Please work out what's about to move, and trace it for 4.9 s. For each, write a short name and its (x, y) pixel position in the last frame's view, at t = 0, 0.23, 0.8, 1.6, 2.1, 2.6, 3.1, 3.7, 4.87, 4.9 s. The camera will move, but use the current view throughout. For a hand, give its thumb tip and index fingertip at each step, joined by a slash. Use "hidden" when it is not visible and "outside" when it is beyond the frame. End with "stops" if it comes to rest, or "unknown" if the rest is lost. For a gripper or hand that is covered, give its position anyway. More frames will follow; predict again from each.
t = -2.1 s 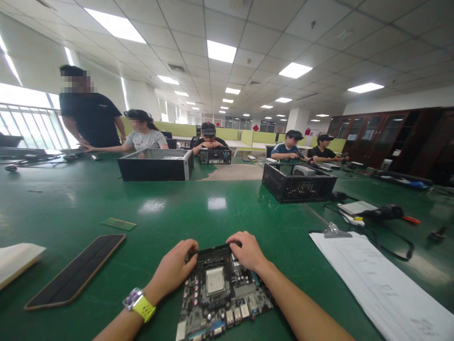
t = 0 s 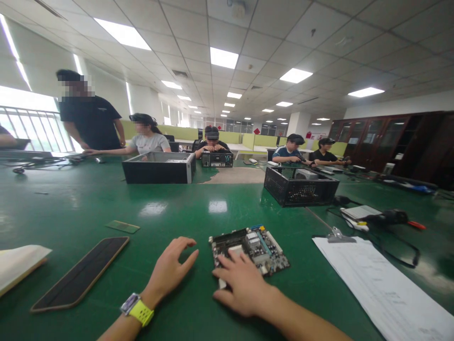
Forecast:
black computer motherboard: (247, 252) (266, 219) (267, 221) (220, 288) (218, 287) (219, 287) (218, 287) (218, 286) (231, 272) (234, 268)
left hand: (198, 252)/(197, 247) (198, 252)/(197, 248) (199, 253)/(199, 249) (196, 265)/(203, 252) (199, 252)/(203, 252) (195, 255)/(198, 254) stops
right hand: (215, 296)/(213, 272) (255, 237)/(255, 227) (250, 239)/(253, 232) (223, 251)/(227, 243) (229, 248)/(225, 250) (230, 249)/(226, 250) (232, 248)/(226, 249) (233, 248)/(226, 249) (175, 324)/(187, 305) (183, 313)/(192, 297)

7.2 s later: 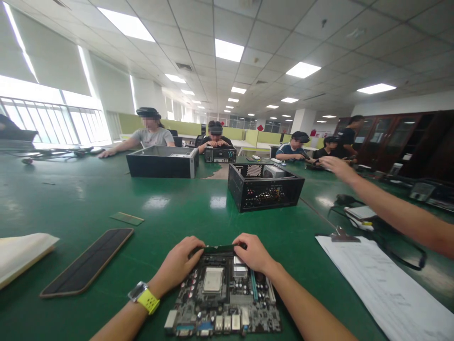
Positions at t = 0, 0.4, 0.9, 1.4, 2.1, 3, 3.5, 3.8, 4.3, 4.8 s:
black computer motherboard: (223, 285) (224, 285) (225, 284) (225, 284) (225, 284) (224, 287) (224, 287) (227, 284) (234, 273) (289, 218)
open black computer case with power supply: (265, 187) (265, 187) (265, 187) (266, 184) (272, 180) stops
left hand: (203, 250)/(205, 251) (203, 249)/(207, 250) (203, 250)/(208, 251) (203, 251)/(207, 251) (204, 250)/(209, 251) (201, 251)/(206, 250) (201, 253)/(205, 248) (200, 251)/(203, 243) (191, 239)/(192, 236) (192, 241)/(194, 239)
right hand: (237, 248)/(233, 250) (236, 248)/(232, 250) (236, 222)/(237, 205) (253, 214)/(243, 201) (249, 205)/(251, 199) (230, 248)/(226, 250) (215, 259)/(217, 247) outside/(180, 296) (182, 314)/(197, 275) (269, 223)/(273, 220)

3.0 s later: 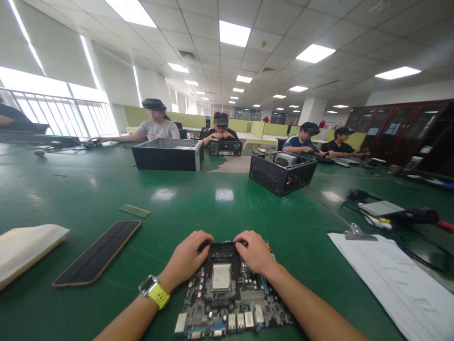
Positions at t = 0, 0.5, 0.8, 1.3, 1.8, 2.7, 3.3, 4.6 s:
black computer motherboard: (233, 283) (232, 283) (237, 280) (243, 270) (299, 213) (288, 228) (231, 275) (233, 275)
left hand: (209, 246)/(213, 245) (209, 247)/(213, 242) (207, 246)/(211, 237) (198, 233)/(200, 230) (199, 236)/(201, 233) (202, 236)/(204, 234) (206, 251)/(213, 232) (203, 242)/(204, 242)
right hand: (238, 243)/(234, 245) (224, 255)/(225, 242) outside/(188, 291) (191, 311)/(205, 269) (278, 218)/(282, 215) (262, 238)/(266, 238) (227, 248)/(227, 238) (242, 239)/(237, 238)

